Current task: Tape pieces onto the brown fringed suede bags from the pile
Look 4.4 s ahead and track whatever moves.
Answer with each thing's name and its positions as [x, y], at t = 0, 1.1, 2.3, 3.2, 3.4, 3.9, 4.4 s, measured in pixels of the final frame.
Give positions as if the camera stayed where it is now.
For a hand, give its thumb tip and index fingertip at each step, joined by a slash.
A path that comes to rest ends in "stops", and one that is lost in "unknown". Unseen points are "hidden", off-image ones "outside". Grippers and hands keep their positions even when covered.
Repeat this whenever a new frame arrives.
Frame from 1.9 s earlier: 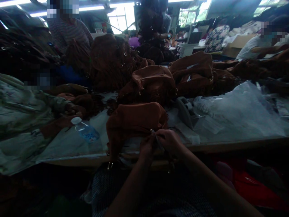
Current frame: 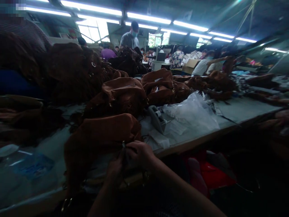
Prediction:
small translucent plastic sleeve: [124, 158] [126, 156] [126, 159] [122, 163] [120, 165] [122, 165] [122, 167]
strip of clear tape: hidden [167, 122] [126, 146] [123, 152] hidden hidden hidden
left hand: [125, 150]/[127, 149] [125, 151]/[127, 150] [125, 150]/[127, 151] [124, 153]/[123, 154] [123, 155]/[121, 155] stops
right hand: [130, 149]/[127, 146] [170, 123]/[172, 126] [128, 147]/[131, 148] [129, 150]/[128, 152] [126, 152]/[126, 154] [124, 151]/[122, 151] [121, 153]/[121, 154]

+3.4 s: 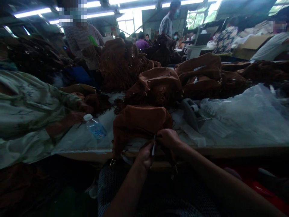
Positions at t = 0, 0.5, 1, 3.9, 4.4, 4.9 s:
brown fringed suede bag: [141, 124] [142, 124] [142, 123] [216, 68] stops
right hand: [158, 138]/[158, 139] [159, 136]/[156, 135] [155, 137]/[155, 138] [184, 78]/[183, 76] [169, 79]/[169, 82] [168, 91]/[169, 96]

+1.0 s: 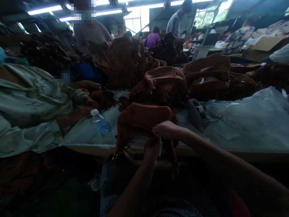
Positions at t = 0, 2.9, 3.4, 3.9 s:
brown fringed suede bag: [145, 121] [225, 68] stops
right hand: [159, 135]/[159, 136] [191, 78]/[190, 76] [175, 78]/[175, 81] [175, 89]/[176, 95]

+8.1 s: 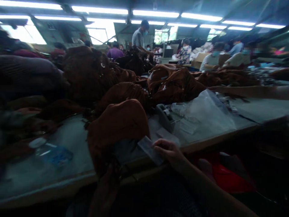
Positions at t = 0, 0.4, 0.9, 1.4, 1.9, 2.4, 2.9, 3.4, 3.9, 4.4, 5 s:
small translucent plastic sleeve: [150, 150] [121, 174] [123, 175] [122, 182] [117, 195] [113, 199] [112, 200] [111, 202] [111, 205] [116, 198] [118, 187]
right hand: [156, 145]/[155, 147] [121, 169]/[121, 171] [118, 169]/[122, 168] [115, 167]/[119, 169] [103, 175]/[108, 176] [100, 174]/[106, 175] [103, 174]/[105, 176] [103, 175]/[106, 176] [105, 175]/[109, 176] [105, 177]/[109, 179] [113, 170]/[115, 172]

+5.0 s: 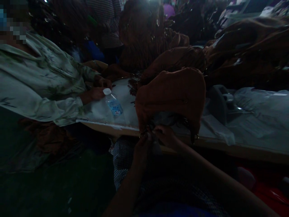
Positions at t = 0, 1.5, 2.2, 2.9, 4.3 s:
small translucent plastic sleeve: [156, 146] [151, 141] [153, 138] stops
left hand: [152, 137]/[152, 135] [147, 128]/[152, 128] [150, 128]/[153, 129] stops
right hand: [154, 132]/[154, 134] [149, 127]/[148, 130] [151, 124]/[149, 126] [153, 123]/[151, 124] [153, 132]/[148, 129]

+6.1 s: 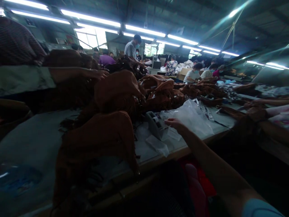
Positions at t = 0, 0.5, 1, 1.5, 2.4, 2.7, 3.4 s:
small translucent plastic sleeve: hidden hidden [86, 196] [84, 201] [86, 199] [86, 199] [81, 208]
strip of clear tape: hidden [168, 134] [140, 153] [77, 190] [76, 191] [75, 191] hidden
right hand: [163, 121]/[165, 125] [167, 134]/[169, 137] [143, 156]/[144, 158] [81, 191]/[85, 192] [77, 193]/[86, 188] [76, 194]/[86, 188] [80, 191]/[87, 191]

